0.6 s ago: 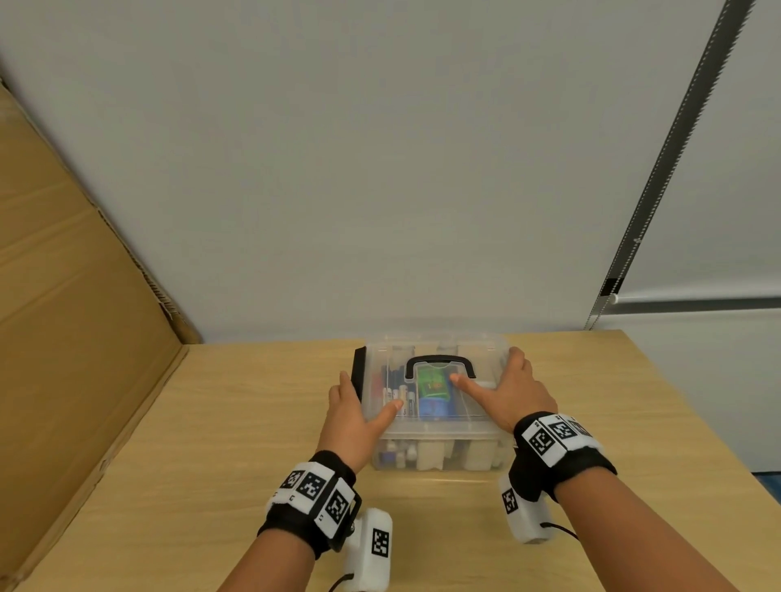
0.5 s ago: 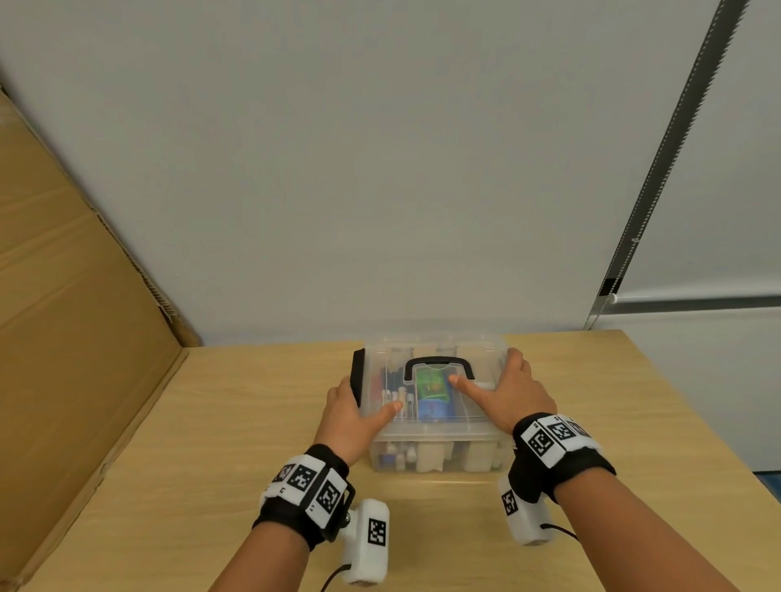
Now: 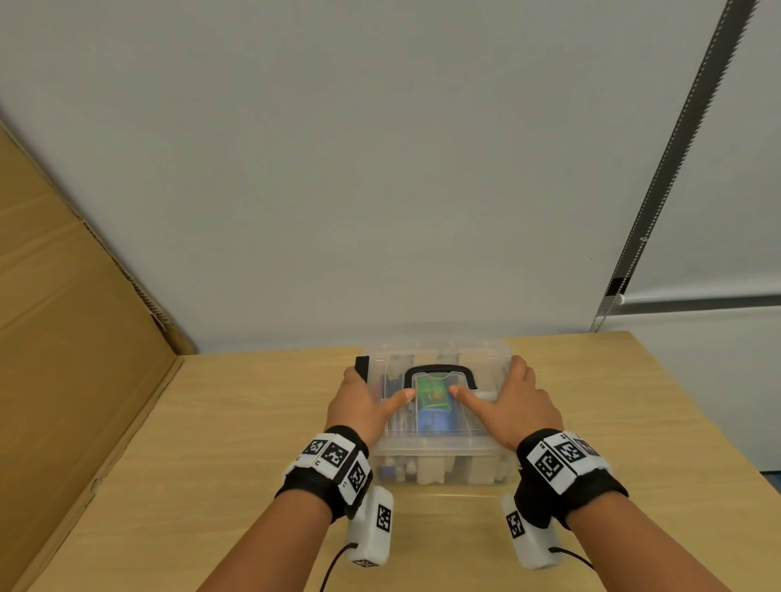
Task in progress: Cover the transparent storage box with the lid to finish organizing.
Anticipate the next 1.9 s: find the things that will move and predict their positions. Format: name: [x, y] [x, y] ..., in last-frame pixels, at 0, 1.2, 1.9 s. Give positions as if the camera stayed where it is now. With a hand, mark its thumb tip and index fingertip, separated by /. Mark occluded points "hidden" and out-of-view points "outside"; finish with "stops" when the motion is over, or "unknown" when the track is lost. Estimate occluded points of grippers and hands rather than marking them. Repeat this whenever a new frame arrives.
left hand: [412, 390]/[360, 375] [415, 385]/[365, 359] [392, 376]/[350, 356]
right hand: [454, 388]/[513, 357] [459, 373]/[518, 359] [496, 371]/[527, 348]

